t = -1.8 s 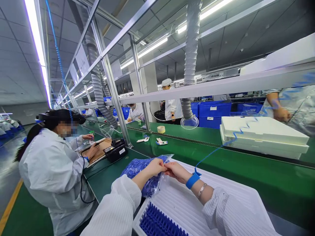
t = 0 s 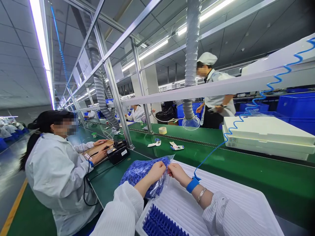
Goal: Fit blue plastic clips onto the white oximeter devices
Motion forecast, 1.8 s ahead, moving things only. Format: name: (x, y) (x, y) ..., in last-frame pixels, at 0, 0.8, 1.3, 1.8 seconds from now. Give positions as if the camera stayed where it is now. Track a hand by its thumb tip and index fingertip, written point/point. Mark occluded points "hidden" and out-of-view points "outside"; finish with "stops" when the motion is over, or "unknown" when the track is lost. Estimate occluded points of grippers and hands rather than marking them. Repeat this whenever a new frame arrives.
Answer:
left hand: (168, 164)/(166, 169) (148, 152)/(146, 154) (152, 191)/(148, 172) (151, 186)/(151, 170)
right hand: (164, 165)/(164, 168) (170, 166)/(173, 168) (162, 167)/(165, 166) (158, 176)/(156, 168)

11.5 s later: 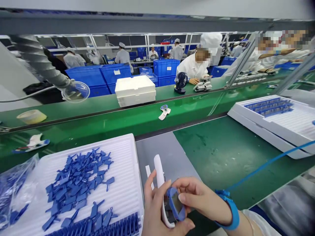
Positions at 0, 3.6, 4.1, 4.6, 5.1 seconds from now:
white and blue oximeter device: (169, 200) (282, 140) (282, 140) hidden hidden
white and blue oximeter device: (164, 112) hidden hidden (180, 205) (186, 217)
right hand: (179, 196)/(170, 192) (249, 150)/(242, 150) (250, 163)/(239, 157) (193, 220)/(187, 209) (194, 209)/(191, 205)

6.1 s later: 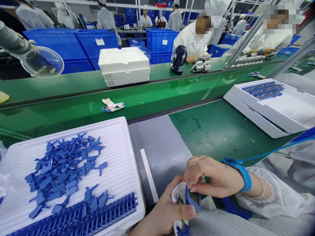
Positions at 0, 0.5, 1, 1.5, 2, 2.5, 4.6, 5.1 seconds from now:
white and blue oximeter device: (185, 203) (185, 204) (182, 192) (178, 183) (174, 181) (174, 182) (240, 117) (240, 117)
white and blue oximeter device: (113, 106) (113, 106) (113, 106) (113, 106) (113, 106) (113, 106) hidden (191, 195)
left hand: (196, 214)/(192, 186) (192, 209)/(190, 185) (184, 203)/(180, 175) (197, 198)/(180, 173) (189, 188)/(176, 170) (187, 188)/(178, 169) unknown
right hand: (192, 188)/(194, 187) (196, 187)/(202, 193) (201, 189)/(206, 194) (188, 180)/(181, 176) (184, 181)/(182, 179) (184, 183)/(182, 179) (196, 196)/(191, 187) (195, 202)/(187, 193)

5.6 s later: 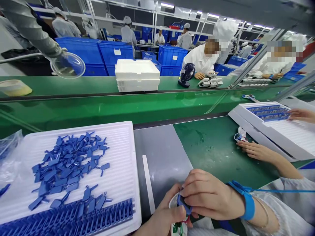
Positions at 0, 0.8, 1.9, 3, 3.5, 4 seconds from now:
white and blue oximeter device: (180, 210) (187, 213) (181, 195) (178, 198) hidden hidden
left hand: (183, 211)/(190, 192) (195, 232)/(200, 202) (195, 216)/(183, 185) (194, 216)/(181, 180) unknown
right hand: (193, 213)/(184, 206) (191, 206)/(187, 203) (200, 192)/(197, 190) (186, 205)/(183, 197) unknown

